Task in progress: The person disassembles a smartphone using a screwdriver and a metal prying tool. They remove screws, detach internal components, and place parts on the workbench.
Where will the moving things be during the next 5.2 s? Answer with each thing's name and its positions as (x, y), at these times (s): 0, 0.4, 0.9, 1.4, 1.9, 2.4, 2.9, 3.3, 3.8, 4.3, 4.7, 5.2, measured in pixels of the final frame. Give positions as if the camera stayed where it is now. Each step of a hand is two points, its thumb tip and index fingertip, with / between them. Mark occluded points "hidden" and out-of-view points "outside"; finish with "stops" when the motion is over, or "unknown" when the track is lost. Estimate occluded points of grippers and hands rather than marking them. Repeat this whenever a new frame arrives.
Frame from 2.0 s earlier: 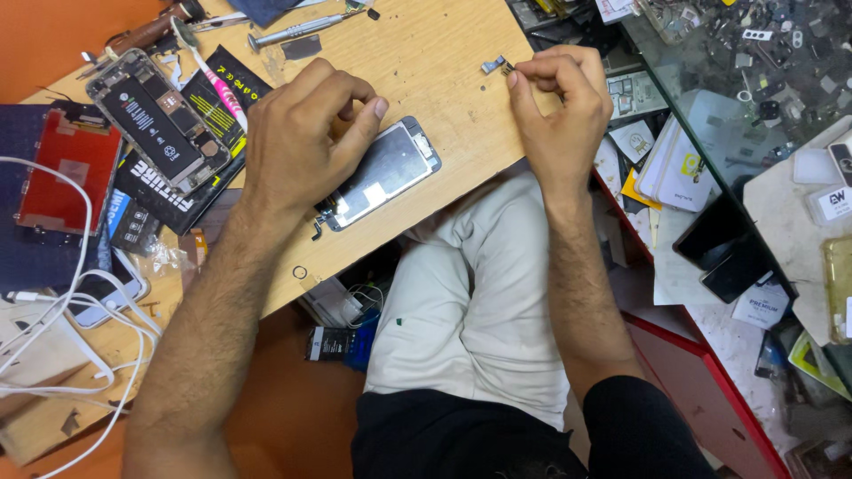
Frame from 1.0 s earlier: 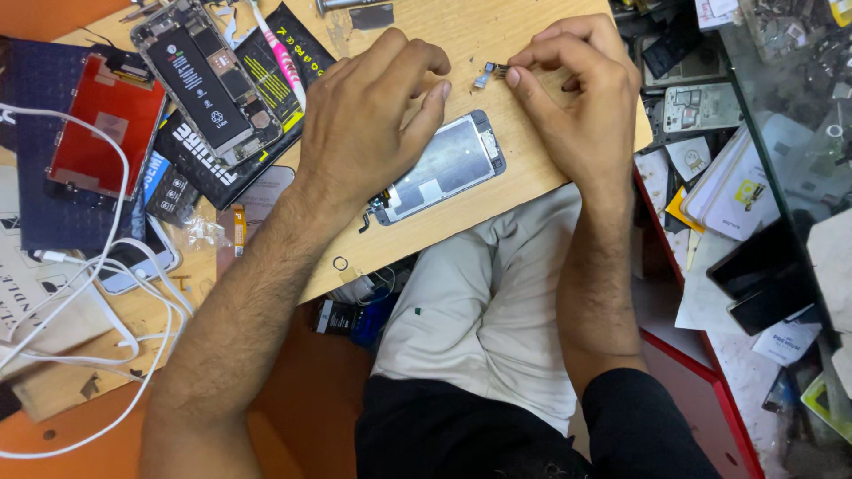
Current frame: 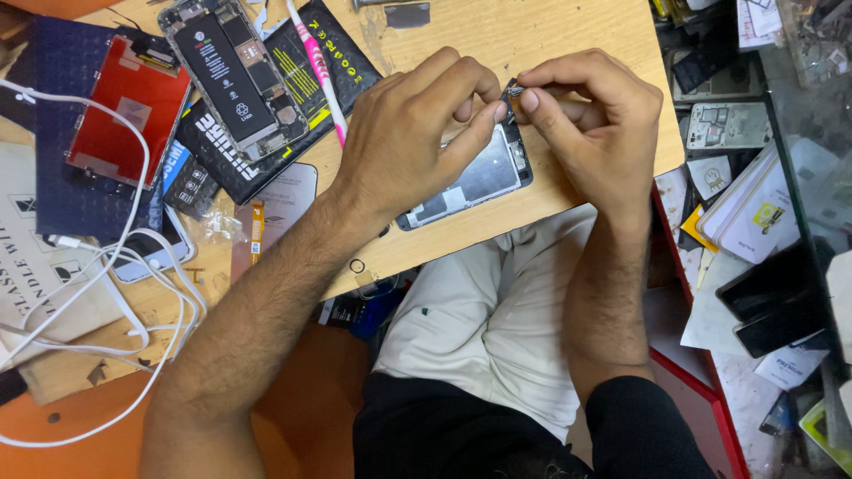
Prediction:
left hand: (500, 114)/(484, 103) (500, 119)/(484, 104) (483, 110)/(482, 97) (496, 112)/(487, 90) (500, 113)/(489, 94) (500, 118)/(493, 97) (501, 116)/(495, 95) (500, 117)/(494, 96) (496, 117)/(495, 90) stops
right hand: (527, 94)/(531, 75) (529, 100)/(535, 80) (528, 99)/(533, 78) (519, 105)/(524, 76) (516, 105)/(521, 79) (520, 108)/(519, 84) (517, 109)/(519, 83) (517, 109)/(520, 82) (513, 111)/(517, 81) (513, 116)/(529, 85) (510, 116)/(523, 90) (515, 112)/(522, 97)

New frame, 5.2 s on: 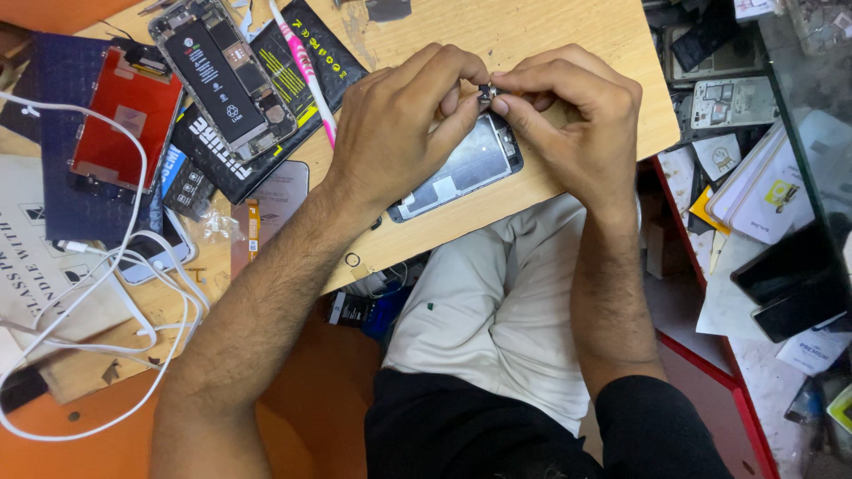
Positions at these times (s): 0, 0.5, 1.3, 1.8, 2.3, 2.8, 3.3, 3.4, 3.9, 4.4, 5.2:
right hand: (498, 99)/(504, 83) (502, 99)/(505, 83) (500, 91)/(501, 90) (537, 59)/(543, 56) (552, 70)/(547, 67) (526, 90)/(526, 57) (499, 86)/(505, 56) (499, 87)/(504, 51) (498, 88)/(502, 73) (497, 90)/(499, 69) (495, 92)/(496, 69)

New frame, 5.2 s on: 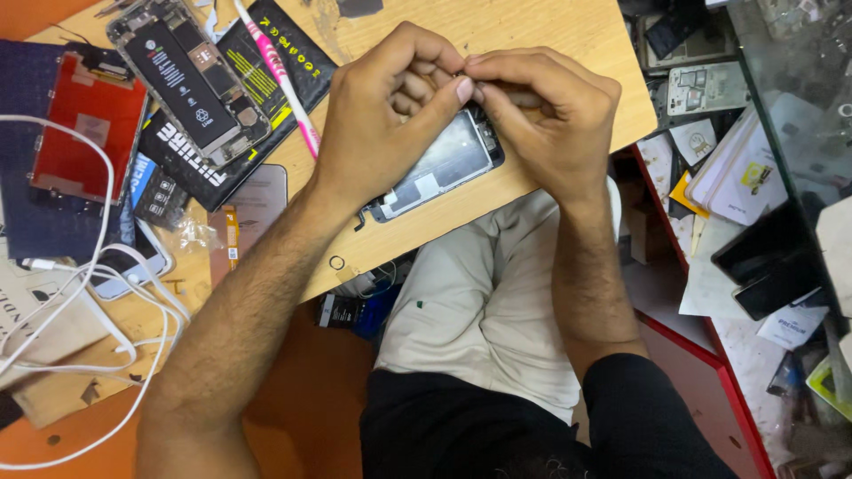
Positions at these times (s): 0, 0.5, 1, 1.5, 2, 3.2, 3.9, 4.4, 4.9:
small black flex cable assembly: (475, 88) (470, 81) (465, 82) (465, 83) (471, 75) (460, 66) (466, 55) stops
tiny silver metal bracket: hidden hidden hidden hidden hidden (531, 50) (555, 49) stops
left hand: (465, 86)/(452, 65) (459, 82)/(449, 62) (458, 85)/(441, 68) (457, 86)/(439, 77) (461, 81)/(446, 62) (454, 66)/(444, 50) stops
right hand: (477, 84)/(477, 59) (476, 87)/(485, 61) (476, 85)/(482, 65) (475, 87)/(478, 65) (475, 81)/(483, 46) (521, 72)/(544, 26) (548, 57)/(566, 39) (545, 61)/(565, 48) (550, 56)/(562, 49)

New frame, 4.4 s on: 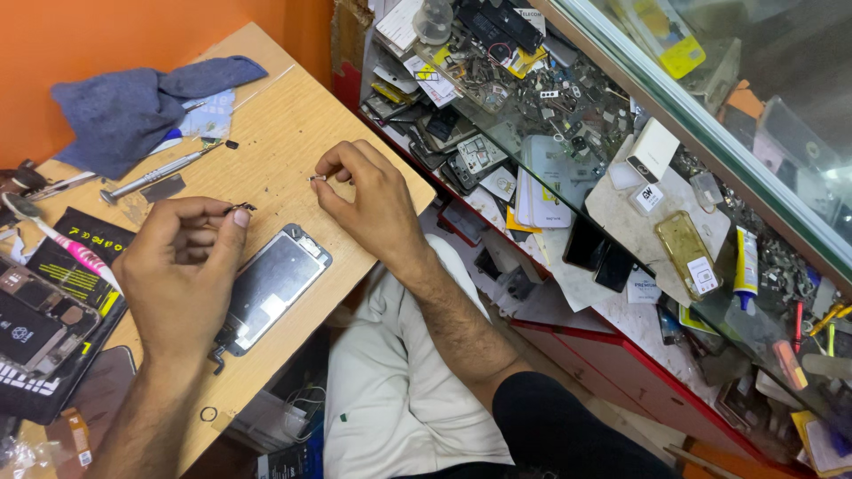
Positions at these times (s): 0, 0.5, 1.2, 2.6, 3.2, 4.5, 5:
small black flex cable assembly: (244, 208) (241, 211) (246, 207) (259, 223) (256, 217) (251, 232) (256, 237)
left hand: (237, 214)/(222, 211) (239, 216)/(222, 211) (248, 219)/(229, 206) (246, 221)/(242, 227) (248, 228)/(247, 225) (247, 245)/(238, 236) (256, 251)/(250, 241)
right hand: (315, 185)/(323, 172) (314, 181)/(321, 173) (292, 198)/(292, 174) (276, 226)/(268, 208) (270, 222)/(271, 210) (262, 233)/(265, 222) (265, 242)/(266, 232)

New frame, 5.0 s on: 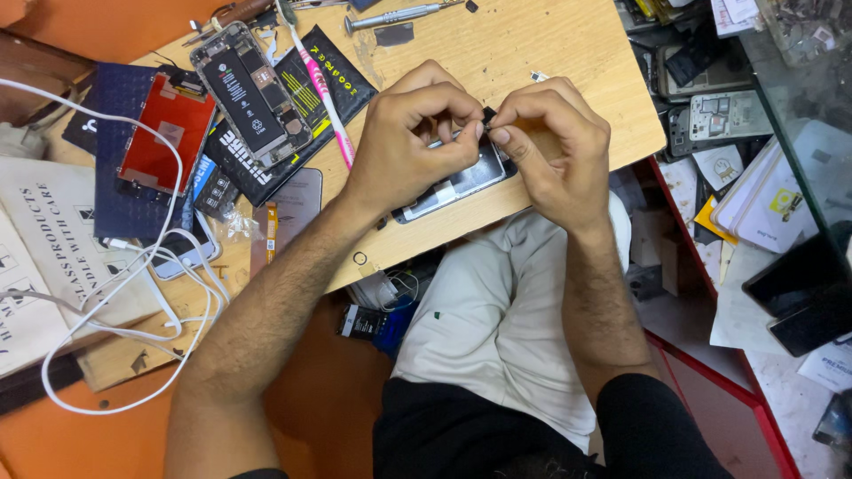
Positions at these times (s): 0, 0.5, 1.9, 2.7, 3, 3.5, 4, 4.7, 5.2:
right hand: (492, 128)/(498, 118) (498, 128)/(506, 118) (499, 127)/(513, 109) (501, 131)/(508, 111) (496, 131)/(506, 116) (501, 127)/(512, 117) (497, 129)/(507, 115) (481, 137)/(495, 114) (493, 133)/(499, 117)

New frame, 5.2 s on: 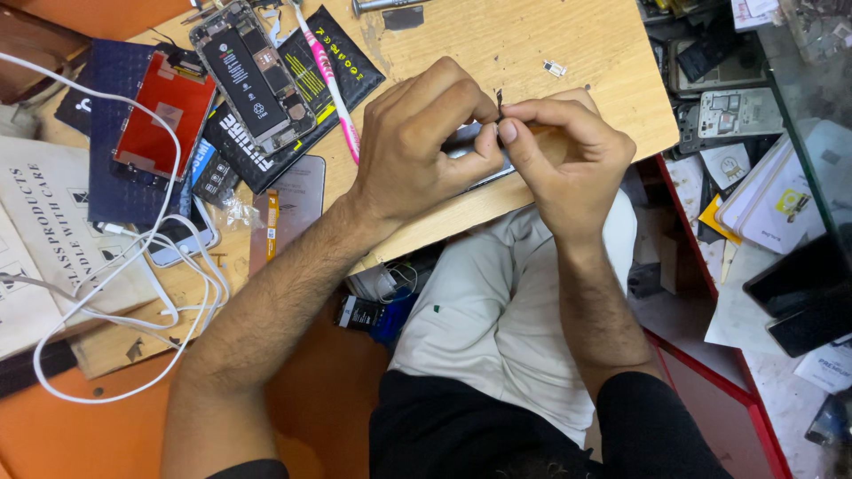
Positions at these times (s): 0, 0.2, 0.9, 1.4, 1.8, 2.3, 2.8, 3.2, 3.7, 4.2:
small black flex cable assembly: (499, 110) (502, 114) (507, 117) (510, 125) (503, 132) (484, 81) (482, 74) (488, 75) (599, 56) (600, 40)
phone screen assembly: (462, 152) (462, 152) (462, 152) (462, 152) (462, 152) (462, 152) (462, 152) (462, 152) (462, 152) (482, 196)
tiny thin dark strip: hidden hidden hidden hidden (515, 131) (614, 19) (577, 20) (577, 20) hidden hidden
left hand: (492, 128)/(479, 121) (495, 127)/(479, 120) (494, 128)/(474, 127) (493, 137)/(483, 132) (491, 126)/(473, 125) (472, 96)/(456, 93) (468, 87)/(459, 81) (477, 87)/(470, 79) (491, 152)/(476, 110) (458, 219)/(502, 166)
right hand: (506, 125)/(513, 108) (507, 123)/(515, 111) (510, 129)/(517, 117) (517, 131)/(522, 130) (524, 129)/(531, 127) (628, 15)/(637, 19) outside (493, 102)/(505, 65) (597, 71)/(614, 62) (607, 59)/(618, 45)

